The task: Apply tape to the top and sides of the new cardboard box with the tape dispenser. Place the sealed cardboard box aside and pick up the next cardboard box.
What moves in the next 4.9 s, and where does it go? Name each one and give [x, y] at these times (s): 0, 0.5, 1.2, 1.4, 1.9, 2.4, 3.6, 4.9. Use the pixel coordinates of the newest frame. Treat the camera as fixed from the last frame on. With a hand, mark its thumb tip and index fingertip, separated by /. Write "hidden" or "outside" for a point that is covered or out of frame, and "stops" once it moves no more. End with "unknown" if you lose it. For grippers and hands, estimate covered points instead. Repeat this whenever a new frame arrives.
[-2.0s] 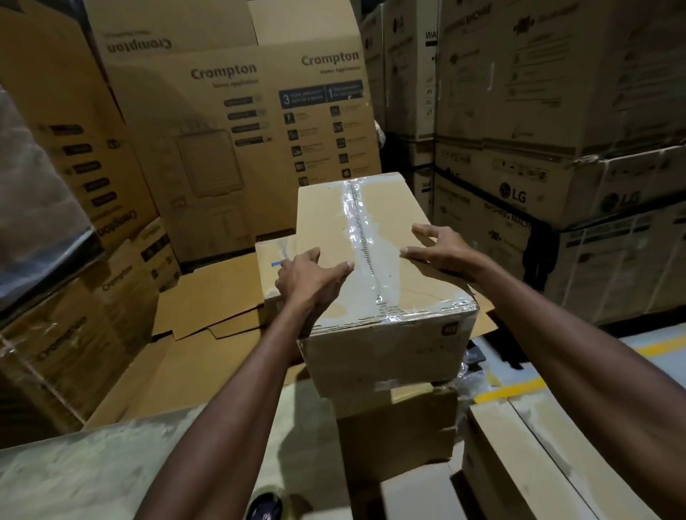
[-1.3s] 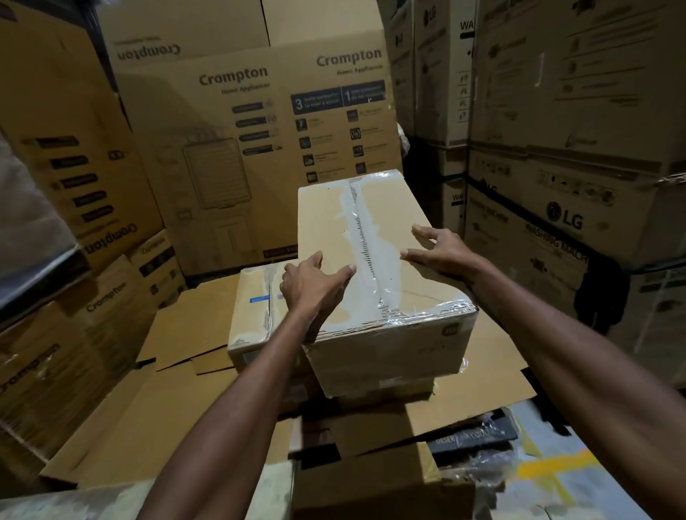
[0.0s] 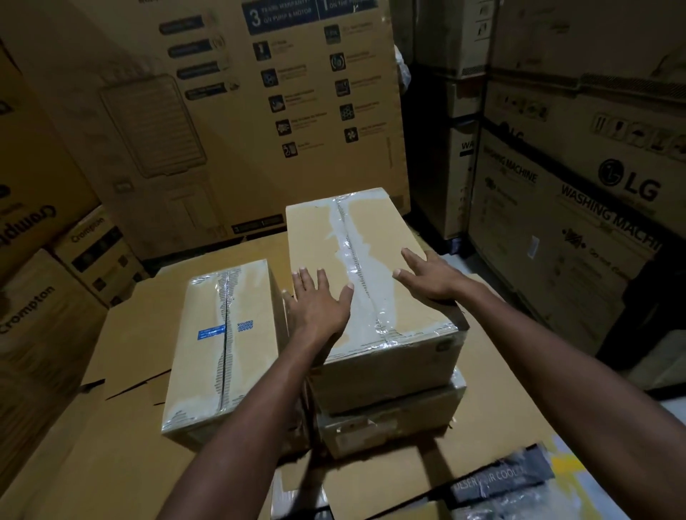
cardboard box sealed with shiny clear tape: [372, 298] [352, 261] stops
left hand: [348, 282]/[316, 267] [417, 413]/[396, 409] outside outside outside outside unknown
right hand: [396, 271]/[404, 248] [512, 392]/[516, 381] outside outside outside outside unknown

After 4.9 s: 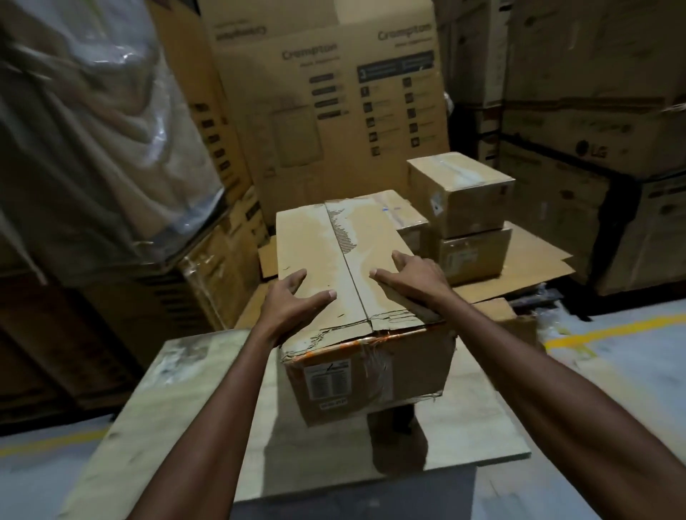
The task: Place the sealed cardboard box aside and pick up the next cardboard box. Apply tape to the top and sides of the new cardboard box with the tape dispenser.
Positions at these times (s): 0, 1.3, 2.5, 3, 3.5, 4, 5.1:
cardboard box with orange tape remnants: [359, 306] [199, 362] [221, 368] [239, 361] [265, 355] [269, 349] [235, 359]
handheld tape dispenser with clear tape roll: [403, 418] [403, 418] [403, 418] [418, 380] [413, 383] [409, 384] [338, 302]
left hand: [336, 293]/[304, 272] [180, 378]/[193, 353] [250, 353]/[248, 348] [303, 357]/[300, 330] [313, 355]/[307, 329] [313, 355]/[307, 328] [221, 300]/[212, 290]
right hand: [370, 267]/[394, 273] [240, 347]/[265, 326] [301, 345]/[312, 340] [416, 374]/[418, 395] [419, 382]/[394, 392] [408, 379]/[382, 385] [300, 297]/[285, 320]

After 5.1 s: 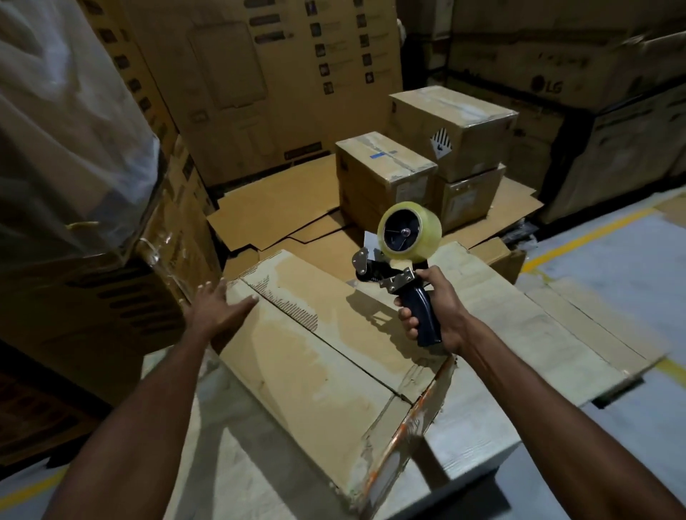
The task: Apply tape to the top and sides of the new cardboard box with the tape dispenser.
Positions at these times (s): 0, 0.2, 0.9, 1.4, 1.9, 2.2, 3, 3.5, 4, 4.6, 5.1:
cardboard box with orange tape remnants: [332, 370] [331, 371] [377, 385] [392, 395] [392, 387] stops
handheld tape dispenser with clear tape roll: [401, 268] [394, 275] [371, 274] [356, 273] [331, 259] [322, 251] [301, 241] [312, 242] [316, 248] [311, 256] [310, 259]
left hand: [254, 293]/[222, 281] [249, 297]/[223, 287] [277, 340]/[233, 347] [279, 355]/[255, 338] [284, 334]/[255, 292] [275, 338]/[277, 329] [249, 308]/[243, 281] [253, 288]/[257, 295] [287, 309]/[280, 305] [306, 317]/[308, 326] [296, 322]/[297, 329]
right hand: [414, 271]/[399, 305] [408, 279]/[396, 314] [401, 280]/[401, 320] [394, 278]/[396, 322] [346, 269]/[344, 309] [333, 261]/[331, 301] [314, 248]/[315, 292] [326, 247]/[327, 290] [331, 251]/[336, 296] [327, 257]/[337, 304] [327, 257]/[337, 305]

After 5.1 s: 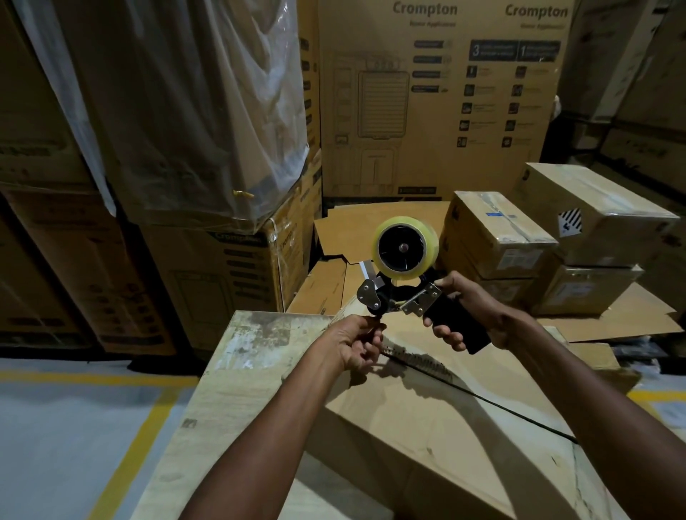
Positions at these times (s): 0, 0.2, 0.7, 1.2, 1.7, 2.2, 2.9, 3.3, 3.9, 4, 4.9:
handheld tape dispenser with clear tape roll: [408, 281] [405, 287] [390, 313] [382, 322] [379, 326] [379, 326] [379, 329] [382, 330] [450, 352] [448, 354] [508, 379]
left hand: [380, 328]/[380, 334] [367, 326]/[368, 328] [321, 308]/[317, 321] [327, 311]/[313, 325] [323, 319]/[316, 333] [318, 337]/[317, 346] [330, 343]/[336, 322] [328, 343]/[336, 323] [332, 342]/[337, 324] [342, 342]/[342, 323] [364, 355]/[365, 333]
right hand: [434, 281]/[426, 328] [431, 288]/[425, 333] [417, 311]/[417, 350] [407, 321]/[412, 352] [403, 324]/[407, 358] [403, 325]/[410, 361] [402, 330]/[408, 370] [401, 327]/[409, 366] [476, 349]/[484, 391] [473, 353]/[480, 393] [537, 377]/[546, 422]

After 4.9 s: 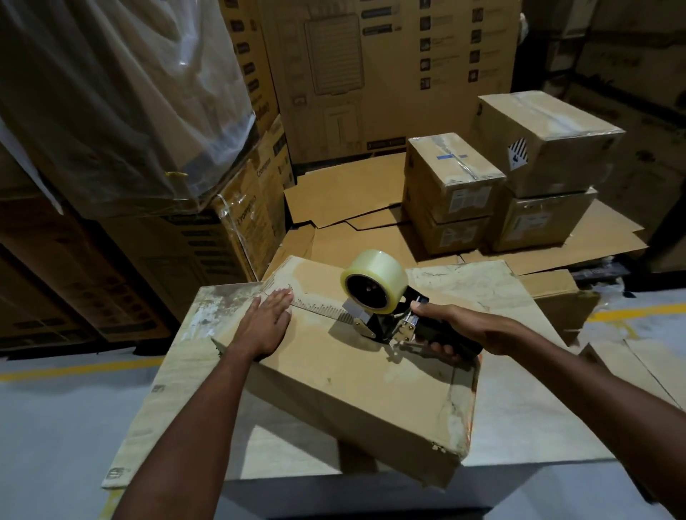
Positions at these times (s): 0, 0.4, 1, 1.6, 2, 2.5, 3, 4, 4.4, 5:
cardboard box with orange tape remnants: [359, 362] [359, 362] [359, 362] [359, 362] [359, 362] [353, 349] [381, 334] stops
handheld tape dispenser with clear tape roll: [390, 310] [394, 313] [381, 301] [426, 316] [441, 323] [472, 330] [476, 332] [511, 381] [479, 360] [486, 371]
left hand: [286, 309]/[290, 289] [330, 330]/[330, 306] [319, 316]/[327, 298] [319, 315]/[325, 298] [356, 326]/[357, 305] [356, 325]/[361, 307] [400, 338]/[404, 316] [450, 370]/[427, 332] [427, 387]/[414, 329] [412, 375]/[403, 316]
right hand: [412, 304]/[424, 342] [418, 311]/[424, 352] [402, 299]/[404, 342] [454, 313]/[462, 357] [473, 321]/[472, 366] [509, 332]/[512, 378] [516, 334]/[512, 381] [556, 394]/[547, 435] [514, 370]/[512, 413] [510, 374]/[491, 412]

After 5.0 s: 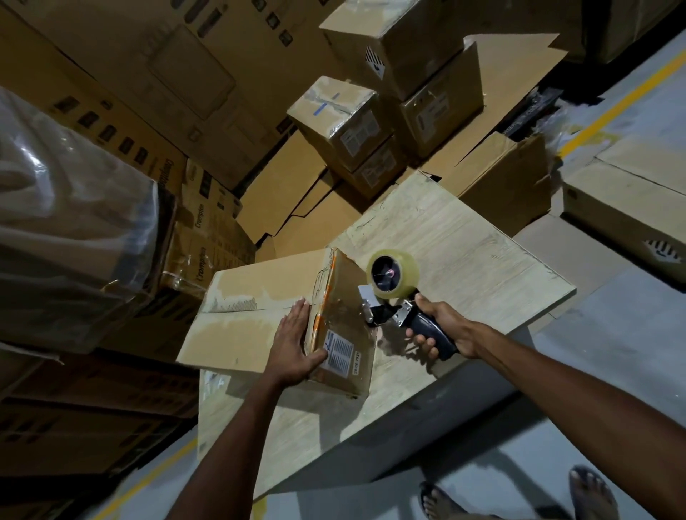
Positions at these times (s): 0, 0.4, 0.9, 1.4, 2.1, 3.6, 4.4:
cardboard box with orange tape remnants: [281, 322] [281, 322] [281, 322] [269, 338] [245, 355] [238, 352] [241, 348]
handheld tape dispenser with clear tape roll: [399, 301] [438, 269] [439, 278] stops
left hand: [328, 346]/[306, 300] [330, 346]/[305, 298] [329, 347]/[305, 299] [306, 375]/[290, 319] [257, 391]/[258, 358] [242, 373]/[247, 362] [242, 343]/[247, 324]
right hand: [414, 295]/[409, 336] [453, 268]/[427, 295] [453, 279]/[440, 309] [373, 305]/[377, 293] [285, 360]/[289, 332] [280, 357]/[282, 331] [272, 364]/[260, 348]

